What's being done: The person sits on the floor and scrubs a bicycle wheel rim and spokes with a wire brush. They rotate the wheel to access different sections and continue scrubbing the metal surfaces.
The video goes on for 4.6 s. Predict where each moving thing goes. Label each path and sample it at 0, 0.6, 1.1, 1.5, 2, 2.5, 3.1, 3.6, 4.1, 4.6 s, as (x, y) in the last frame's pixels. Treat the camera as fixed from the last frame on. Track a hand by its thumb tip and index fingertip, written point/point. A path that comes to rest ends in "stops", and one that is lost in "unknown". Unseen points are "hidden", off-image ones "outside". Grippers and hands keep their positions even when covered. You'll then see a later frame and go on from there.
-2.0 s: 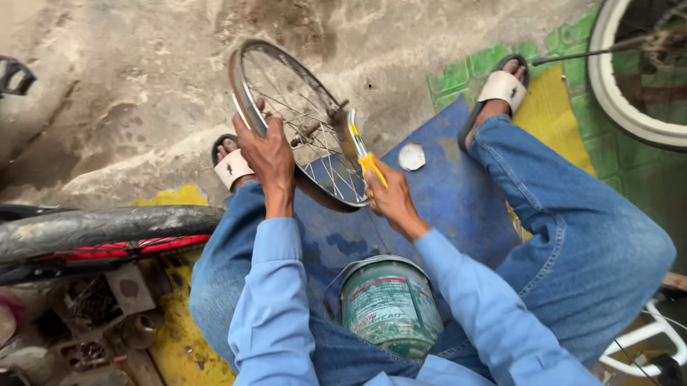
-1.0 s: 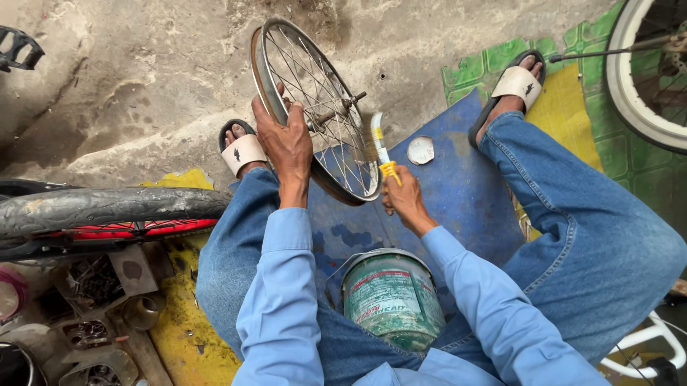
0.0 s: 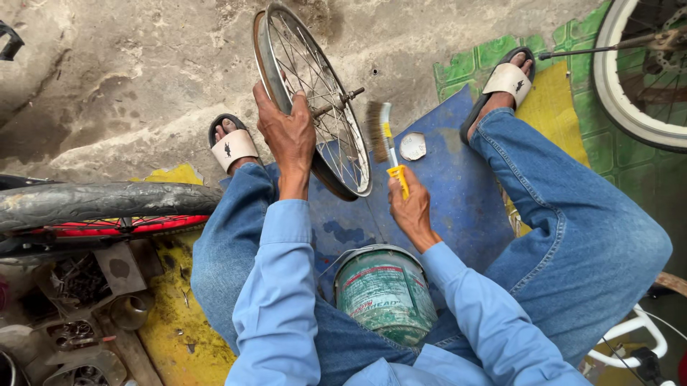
bare spoked bicycle wheel rim: (315, 103) (317, 109) (321, 101) (322, 94) (322, 93) (323, 92) (330, 97) (332, 101) (330, 106) (334, 119)
yellow-handled wire brush: (391, 150) (405, 169) (396, 163) stops
round white-backed sandpaper disc: (412, 147) (412, 147) (412, 147) (414, 138) (414, 140) (420, 130) (354, 125) (357, 155) (351, 170) (364, 163)
left hand: (295, 95)/(272, 75) (295, 99)/(273, 81) (308, 93)/(287, 77) (309, 89)/(286, 72) (312, 93)/(289, 78) (319, 92)/(294, 75) (327, 92)/(303, 74) (330, 103)/(312, 84) (322, 108)/(303, 90) (333, 127)/(313, 110)
right hand: (391, 183)/(391, 175) (406, 192)/(404, 195) (397, 172)/(391, 173) (402, 151)/(418, 129) (407, 158)/(421, 137) (417, 137)/(423, 133) (362, 148)/(341, 122) (364, 164)/(341, 153) (360, 176)/(336, 162) (360, 150)/(356, 158)

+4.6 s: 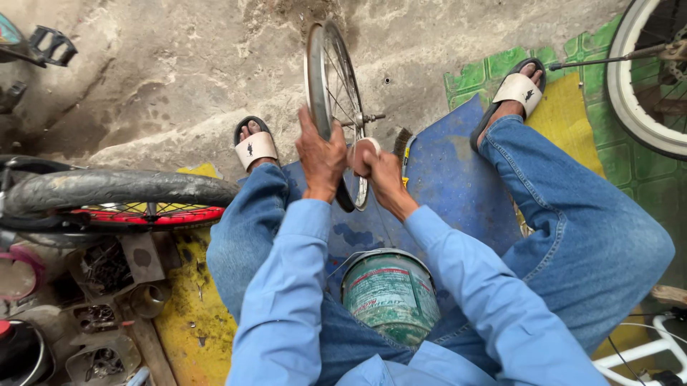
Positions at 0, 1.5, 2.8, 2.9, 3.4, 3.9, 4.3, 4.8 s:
bare spoked bicycle wheel rim: (337, 115) (355, 5) outside outside outside outside stops
round white-backed sandpaper disc: (364, 157) (357, 117) (354, 67) (351, 99) (340, 121) (350, 105) (366, 54) (367, 118)
left hand: (336, 122)/(318, 106) (332, 56)/(319, 52) (300, 20)/(294, 12) (301, 24)/(296, 16) (310, 26)/(307, 22) (311, 31)/(305, 26) (313, 28)/(309, 25) (309, 21)/(305, 15)
right hand: (365, 147)/(361, 156) (372, 136)/(348, 111) (367, 88)/(342, 51) (366, 97)/(340, 68) (368, 114)/(343, 85) (378, 101)/(352, 74) (378, 91)/(358, 59) (385, 126)/(364, 106)

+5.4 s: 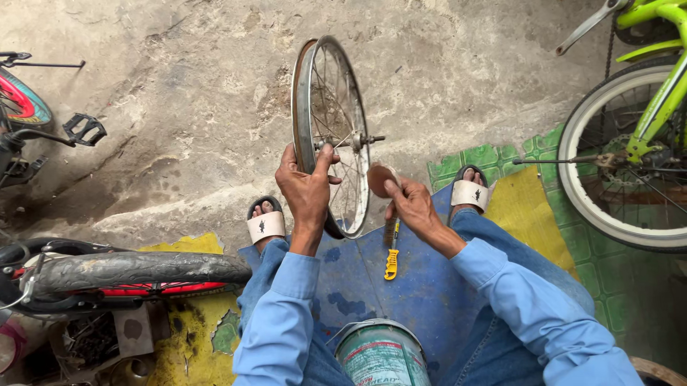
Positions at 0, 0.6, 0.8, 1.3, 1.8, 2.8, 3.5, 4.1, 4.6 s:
bare spoked bicycle wheel rim: (332, 137) (348, 170) (353, 172) (362, 157) (353, 153) (345, 152) (341, 148) stops
round white-backed sandpaper disc: (382, 180) (367, 194) (368, 191) (363, 181) (381, 173) (340, 170) (342, 166) (346, 174) (357, 169)
left hand: (328, 146)/(323, 144) (356, 154)/(346, 151) (370, 159)/(349, 144) (364, 169)/(338, 149) (355, 165)/(340, 164) (322, 149)/(325, 158) (318, 144)/(322, 152) (332, 147)/(333, 154) (327, 145)/(330, 151)
right hand: (384, 187)/(378, 183) (369, 201)/(361, 185) (371, 199)/(362, 182) (365, 189)/(357, 175) (385, 176)/(379, 167) (340, 185)/(337, 164) (339, 181)/(337, 159) (346, 183)/(345, 162) (356, 173)/(356, 157)

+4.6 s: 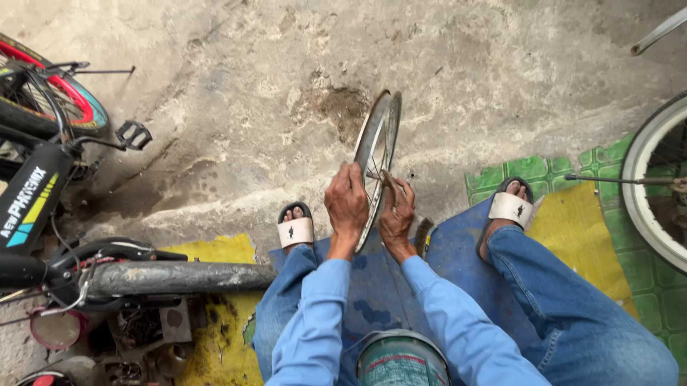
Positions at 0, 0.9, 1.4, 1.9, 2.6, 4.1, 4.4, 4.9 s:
round white-backed sandpaper disc: (388, 186) (381, 174) (381, 171) (381, 175) (372, 176) (380, 175) (387, 178) (400, 143)
right hand: (387, 189)/(387, 173) (377, 181)/(379, 160) (380, 175)/(383, 158) (379, 178)/(381, 159) (369, 182)/(367, 164) (382, 182)/(378, 165) (388, 185)/(386, 169) (398, 149)/(395, 131)

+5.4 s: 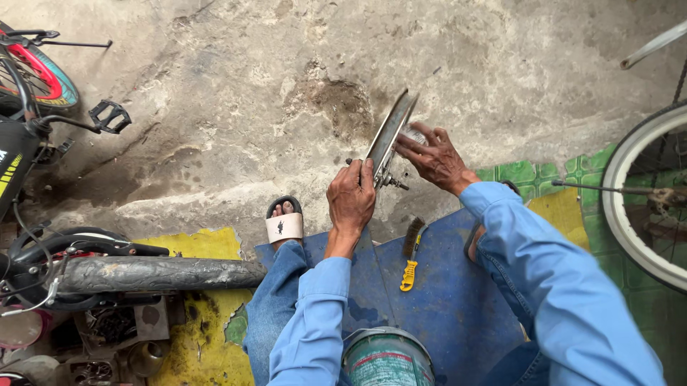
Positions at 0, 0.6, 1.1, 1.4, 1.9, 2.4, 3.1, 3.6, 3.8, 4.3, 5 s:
bare spoked bicycle wheel rim: (383, 157) (381, 156) (383, 155) (379, 153) (377, 153) (367, 162) stops
round white-backed sandpaper disc: (411, 136) (414, 132) (426, 111) (424, 118) (386, 166) (386, 189) (385, 218) (363, 210) (375, 190) (365, 193) (370, 204)
left hand: (368, 162)/(364, 175) (368, 162)/(363, 177) (371, 164)/(366, 177) (366, 162)/(364, 175) (357, 158)/(358, 172) (343, 157)/(344, 171) (334, 156)/(339, 168) (334, 156)/(341, 171) (337, 157)/(343, 171) (333, 154)/(340, 170) (339, 155)/(345, 168)
right hand: (413, 149)/(394, 141) (427, 131)/(398, 134) (415, 135)/(402, 134) (421, 131)/(417, 123) (396, 174)/(384, 161) (361, 225)/(355, 209) (389, 210)/(387, 204) (370, 208)/(369, 203) (379, 192)/(377, 185) (366, 209)/(364, 197) (370, 221)/(361, 211)

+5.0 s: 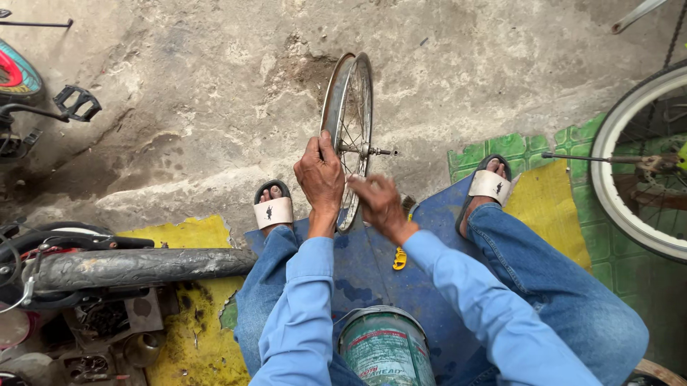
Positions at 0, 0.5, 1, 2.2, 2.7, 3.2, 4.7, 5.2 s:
bare spoked bicycle wheel rim: (348, 140) (350, 139) (354, 139) (368, 144) (361, 161) (345, 151) stops
round white-backed sandpaper disc: (357, 184) (354, 179) (357, 181) (364, 170) (377, 173) (343, 158) (351, 153) (345, 160)
left hand: (322, 135)/(330, 148) (326, 135)/(331, 151) (332, 137)/(335, 151) (350, 155)/(347, 159) (339, 155)/(338, 167) (324, 140)/(333, 149) (316, 136)/(328, 143) (317, 135)/(330, 143)
right hand: (358, 202)/(348, 192) (360, 181)/(351, 172) (360, 179)/(351, 172) (361, 172)/(363, 172) (377, 171)/(376, 160) (345, 170)/(341, 147) (354, 171)/(336, 156) (350, 170)/(343, 146)

